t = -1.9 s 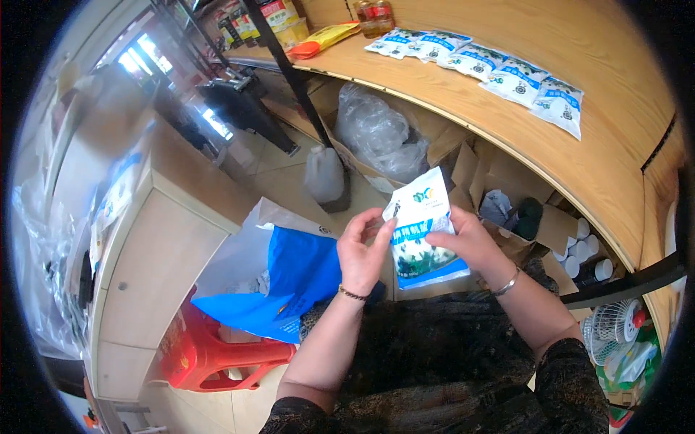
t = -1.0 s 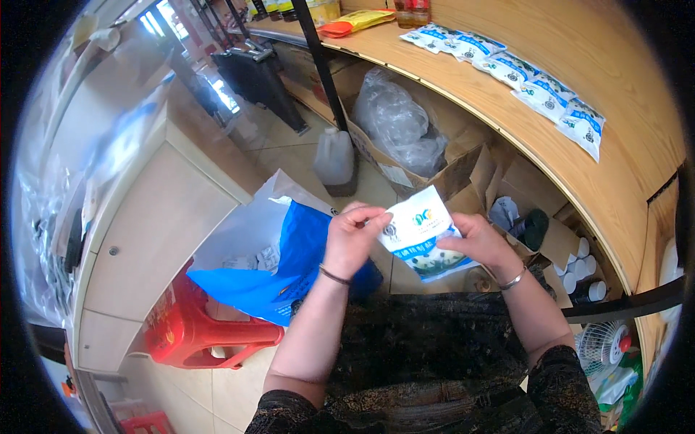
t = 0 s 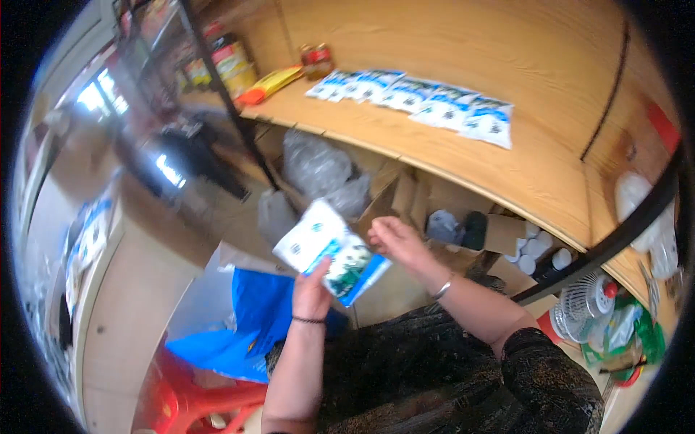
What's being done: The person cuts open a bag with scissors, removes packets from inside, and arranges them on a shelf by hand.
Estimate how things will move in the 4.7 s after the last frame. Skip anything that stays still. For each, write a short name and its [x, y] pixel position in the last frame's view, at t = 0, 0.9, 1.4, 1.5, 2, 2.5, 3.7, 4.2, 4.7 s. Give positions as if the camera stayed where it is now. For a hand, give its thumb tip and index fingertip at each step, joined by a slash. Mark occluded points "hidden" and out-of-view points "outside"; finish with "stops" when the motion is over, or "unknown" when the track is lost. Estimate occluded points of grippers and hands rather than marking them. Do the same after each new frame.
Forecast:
white and blue salt packet: [331, 253] [535, 138] [532, 139] [522, 142] stops
white and blue salt packet: hidden hidden hidden hidden hidden hidden [319, 285] [354, 263] [352, 269]
left hand: [327, 259]/[328, 247] [380, 295]/[382, 285] [390, 299]/[390, 290] [384, 299]/[385, 291] [232, 288]/[230, 280] [268, 317]/[259, 312] [292, 298]/[304, 278] [312, 259]/[321, 257] [310, 265]/[309, 266]
right hand: [375, 224]/[372, 226] [551, 118]/[540, 120] [531, 124]/[538, 125] [515, 121]/[519, 123] [468, 185]/[465, 167] [382, 305]/[383, 300] [356, 272]/[342, 257] [379, 242]/[376, 231] [383, 242]/[375, 240]

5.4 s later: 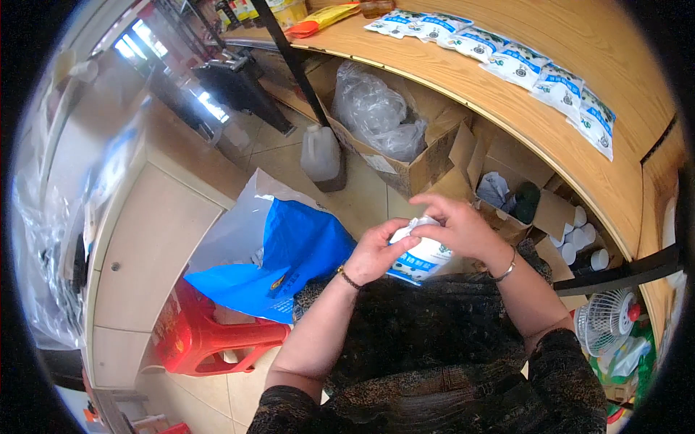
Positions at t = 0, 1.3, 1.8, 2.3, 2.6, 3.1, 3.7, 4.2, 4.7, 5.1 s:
white and blue salt packet: [419, 252] [403, 230] [371, 204] [415, 249] [388, 223] [395, 222] [632, 135] [607, 135] [625, 154] [625, 154]
left hand: [415, 239]/[415, 228] [368, 207]/[383, 200] [322, 203]/[340, 187] [416, 251]/[406, 217] [382, 213]/[385, 201] [374, 206]/[386, 197] [366, 223]/[378, 218] [381, 222]/[386, 217] [261, 222]/[262, 214] [284, 255]/[279, 255]
right hand: [419, 229]/[417, 210] [420, 192]/[413, 204] [411, 212]/[399, 209] [423, 224]/[424, 222] [429, 185]/[420, 189] [406, 218]/[403, 212] [638, 120]/[635, 128] [622, 134]/[625, 137] [411, 259]/[415, 255] [404, 263]/[411, 258]

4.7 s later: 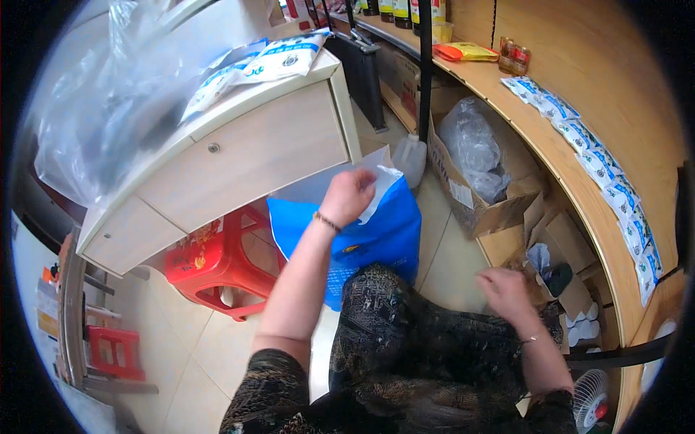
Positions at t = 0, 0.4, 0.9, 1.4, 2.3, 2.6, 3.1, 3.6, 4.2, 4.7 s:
white and blue salt packet: hidden hidden hidden [399, 210] [475, 223] [477, 224] [479, 239] [488, 236] [480, 251] [484, 253]
left hand: [369, 191]/[370, 185] [348, 232]/[341, 230] [319, 224]/[308, 224] [366, 203]/[367, 201] [470, 229]/[460, 211] [469, 232]/[459, 211] [471, 234]/[470, 223] [470, 243]/[475, 217] [476, 240]/[479, 230] [478, 245]/[480, 232]
right hand: [482, 279]/[484, 277] [461, 284]/[467, 282] [466, 280]/[472, 280] [461, 282]/[460, 260] [497, 227]/[502, 216] [506, 228]/[510, 220] [519, 216]/[513, 220] [503, 238]/[501, 223] [492, 239]/[491, 234] [524, 210]/[509, 213]

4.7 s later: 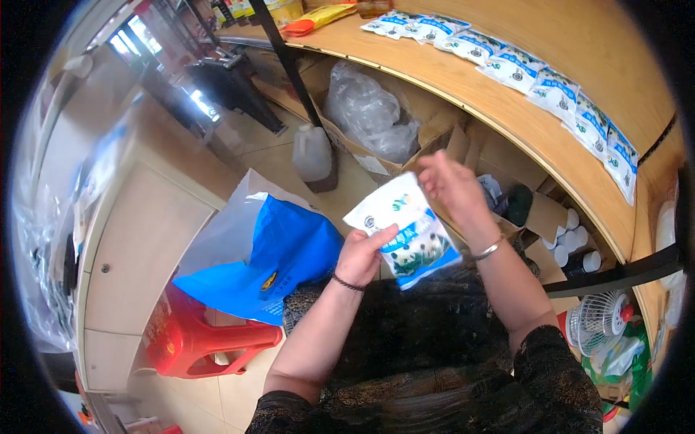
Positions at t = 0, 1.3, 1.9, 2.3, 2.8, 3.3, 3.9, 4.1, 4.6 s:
white and blue salt packet: [404, 231] [399, 236] [397, 249] [380, 234] [569, 155] [638, 166] [641, 184] [643, 184] [638, 188]
left hand: [391, 227]/[391, 209] [392, 226]/[389, 208] [368, 213]/[379, 213] [334, 209]/[361, 198] [397, 232]/[401, 220] [419, 255]/[423, 245] [420, 267]/[422, 254] [422, 267]/[424, 254] [241, 246]/[239, 240]
right hand: [432, 162]/[417, 172] [407, 212]/[402, 210] [409, 195]/[395, 210] [384, 241]/[386, 232] [591, 165]/[580, 158] [646, 161]/[647, 172] [630, 170]/[632, 168] [629, 169]/[632, 166] [427, 214]/[425, 204]

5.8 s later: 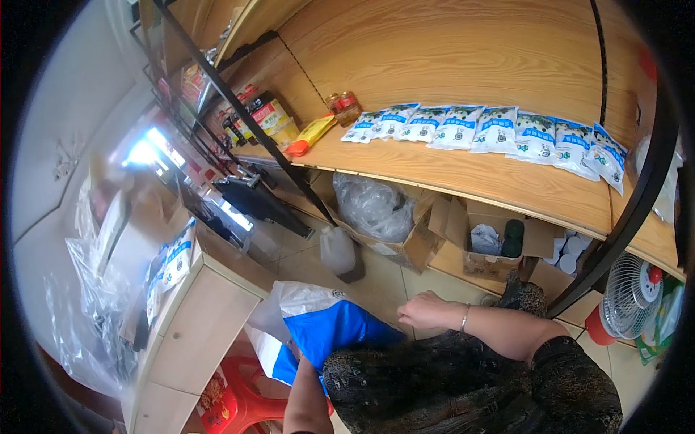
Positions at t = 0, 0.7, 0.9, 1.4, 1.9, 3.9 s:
white and blue salt packet: hidden [350, 291] [373, 276] [386, 276] [406, 290] [365, 279]
left hand: [321, 333]/[322, 337] [331, 291]/[344, 276] [344, 275]/[361, 260] [388, 281]/[381, 268] [384, 274]/[394, 269] [358, 279]/[369, 269]
right hand: [401, 322]/[403, 318] [372, 311]/[364, 281] [391, 293]/[393, 271] [402, 250]/[402, 248] [402, 243]/[401, 249] [397, 278]/[399, 279]

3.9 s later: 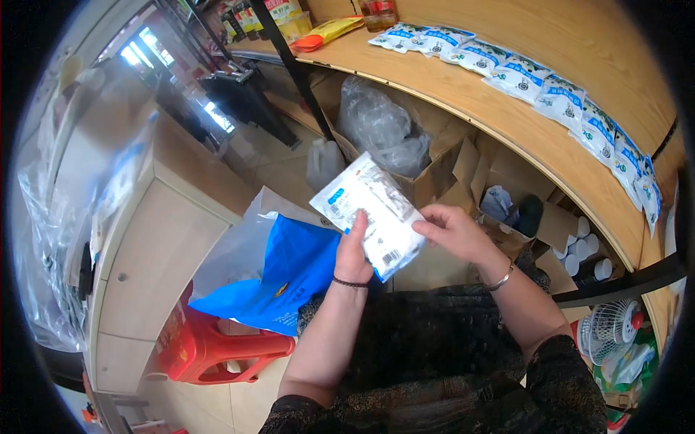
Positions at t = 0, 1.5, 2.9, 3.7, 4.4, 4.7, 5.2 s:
white and blue salt packet: [371, 216] [363, 213] [385, 214] [402, 209] [384, 78] [379, 47] [368, 45]
left hand: [362, 214]/[376, 203] [338, 208]/[358, 194] [366, 210]/[372, 200] [378, 227]/[378, 209] [361, 208]/[374, 194] [399, 232]/[410, 221] [396, 240]/[409, 233]
right hand: [416, 226]/[415, 227] [412, 232]/[417, 231] [419, 200]/[408, 198] [445, 186]/[434, 177] [402, 71]/[399, 70] [387, 34]/[394, 42] [363, 64]/[371, 43]

